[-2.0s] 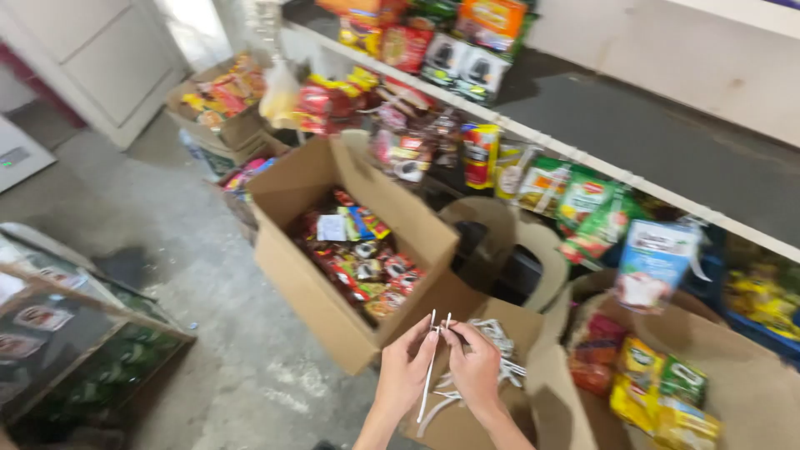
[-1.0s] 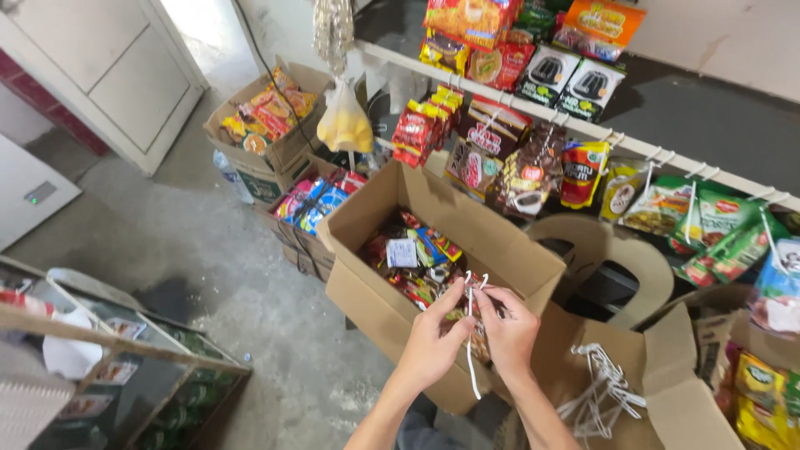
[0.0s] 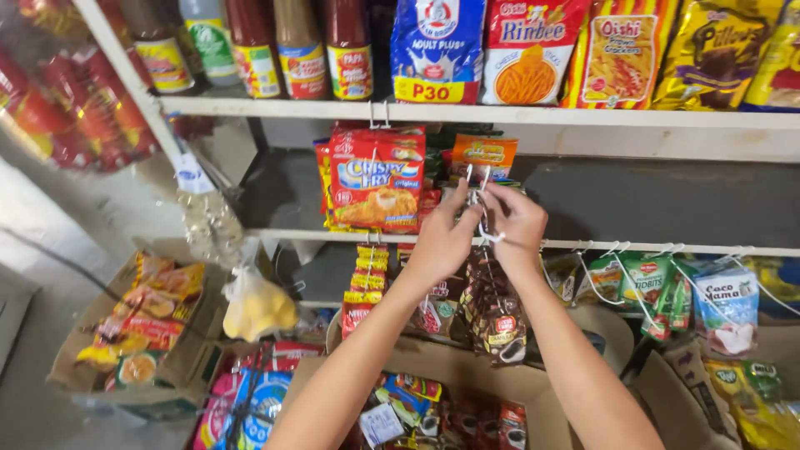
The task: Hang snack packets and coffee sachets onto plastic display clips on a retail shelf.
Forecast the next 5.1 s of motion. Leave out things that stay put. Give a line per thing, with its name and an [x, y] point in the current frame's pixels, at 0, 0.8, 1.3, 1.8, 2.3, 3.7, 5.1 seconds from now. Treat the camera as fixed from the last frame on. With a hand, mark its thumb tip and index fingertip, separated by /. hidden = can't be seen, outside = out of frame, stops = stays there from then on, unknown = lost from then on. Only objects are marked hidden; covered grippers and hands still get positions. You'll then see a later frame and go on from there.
white wire display hook: [482, 209] [542, 125] [536, 127] [538, 130] [542, 147] stops
red Great Taste Premium coffee sachet: hidden hidden hidden hidden hidden [452, 428] [454, 408]
left hand: [474, 207]/[461, 181] [539, 124]/[519, 118] [534, 126]/[525, 126] [535, 127]/[510, 121] [466, 250]/[469, 241] [450, 427]/[448, 405] [451, 388]/[441, 390]
right hand: [485, 194]/[488, 185] [540, 120]/[539, 120] [534, 119]/[532, 126] [536, 129]/[532, 126] [546, 233]/[543, 225] outside/[469, 439] [453, 426]/[462, 419]

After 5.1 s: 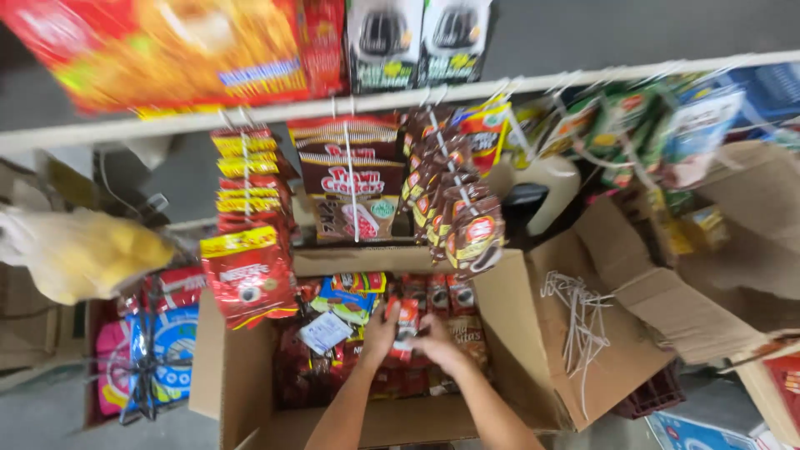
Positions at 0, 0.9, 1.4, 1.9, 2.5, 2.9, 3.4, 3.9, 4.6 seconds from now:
red Great Taste Premium coffee sachet: [405, 326] [480, 327] [663, 149] [723, 42] [692, 33] [584, 25] outside outside outside
left hand: [398, 303]/[385, 302] [509, 364]/[500, 355] outside unknown
right hand: [406, 342]/[414, 329] [523, 344]/[521, 332] outside unknown

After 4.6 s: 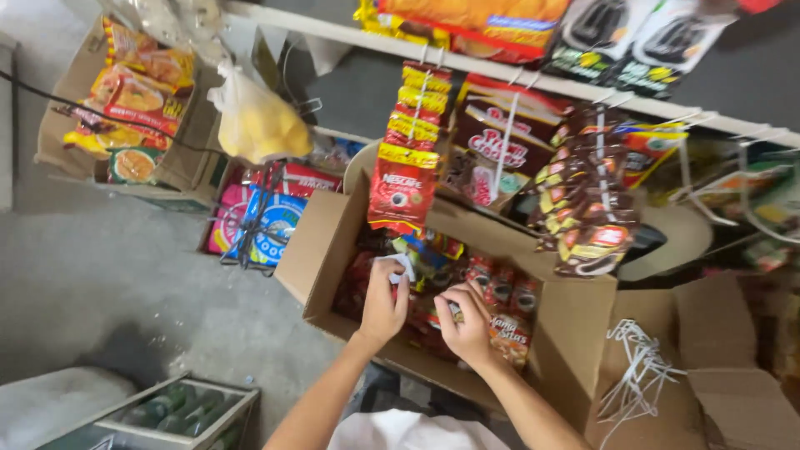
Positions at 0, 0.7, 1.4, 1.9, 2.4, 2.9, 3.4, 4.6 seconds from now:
red Nescafe sachet with yellow top: hidden hidden [392, 277] [415, 273] [473, 292] [602, 313] outside outside
left hand: [404, 279]/[400, 269] [372, 271]/[371, 261] [379, 277]/[373, 273] [397, 266]/[398, 263] [472, 281]/[470, 266] [594, 288]/[591, 287] outside outside
right hand: [438, 298]/[444, 298] [388, 294]/[390, 287] [398, 271]/[394, 268] [429, 281]/[437, 256] [478, 283]/[473, 279] [623, 307]/[621, 297] outside outside

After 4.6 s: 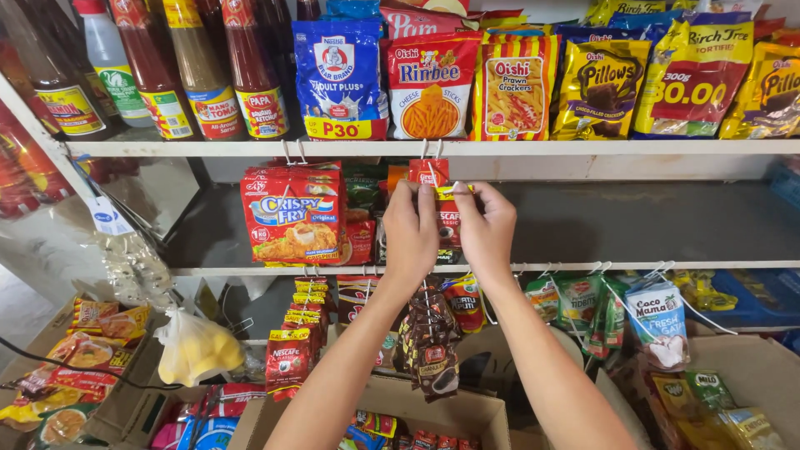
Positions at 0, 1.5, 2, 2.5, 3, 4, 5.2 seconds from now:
red Nescafe sachet with yellow top: [449, 217] [432, 197] stops
yellow soluble coffee sachet: hidden hidden hidden hidden hidden outside [399, 385]
left hand: [425, 186]/[425, 195] [374, 344]/[366, 323] [295, 446]/[293, 438] outside outside outside [379, 373]/[379, 354]
right hand: [460, 185]/[454, 190] [395, 332]/[411, 307] outside/[338, 445] outside outside outside [416, 376]/[409, 371]

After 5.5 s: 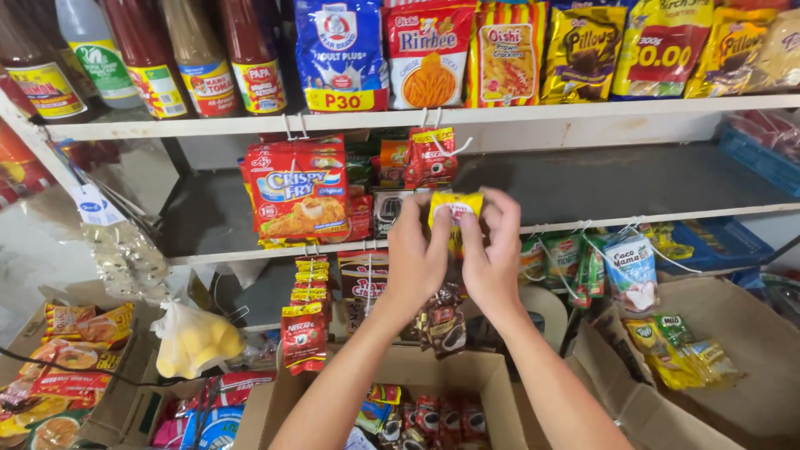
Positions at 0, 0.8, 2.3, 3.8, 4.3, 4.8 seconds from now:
yellow soluble coffee sachet: [455, 221] [516, 159] [461, 148] hidden hidden hidden
left hand: [444, 208]/[433, 198] [468, 133]/[455, 158] [439, 159]/[410, 157] outside outside outside
right hand: [469, 215]/[481, 196] [489, 155]/[498, 125] [450, 157]/[453, 132] outside outside outside

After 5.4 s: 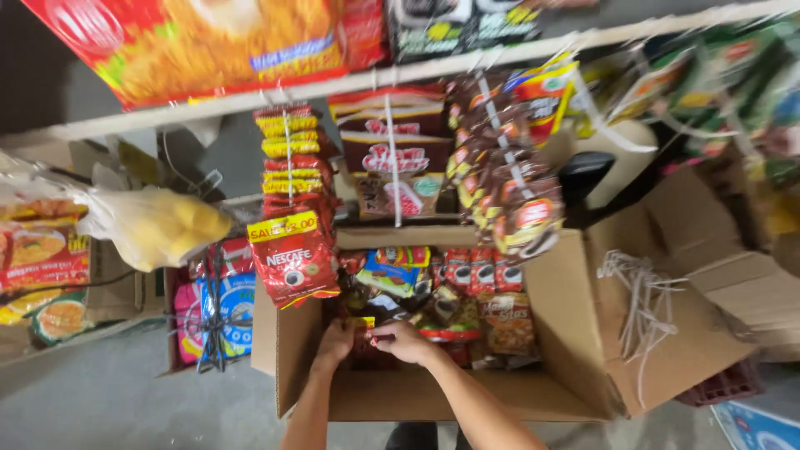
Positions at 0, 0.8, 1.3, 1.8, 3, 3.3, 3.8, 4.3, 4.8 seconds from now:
red Nescafe sachet with yellow top: [361, 336] [505, 333] outside hidden outside outside outside hidden hidden
left hand: [354, 317]/[345, 323] [455, 287]/[451, 274] [606, 150]/[587, 141] unknown
right hand: [376, 349]/[370, 336] [498, 282]/[495, 273] [719, 151]/[712, 148] unknown

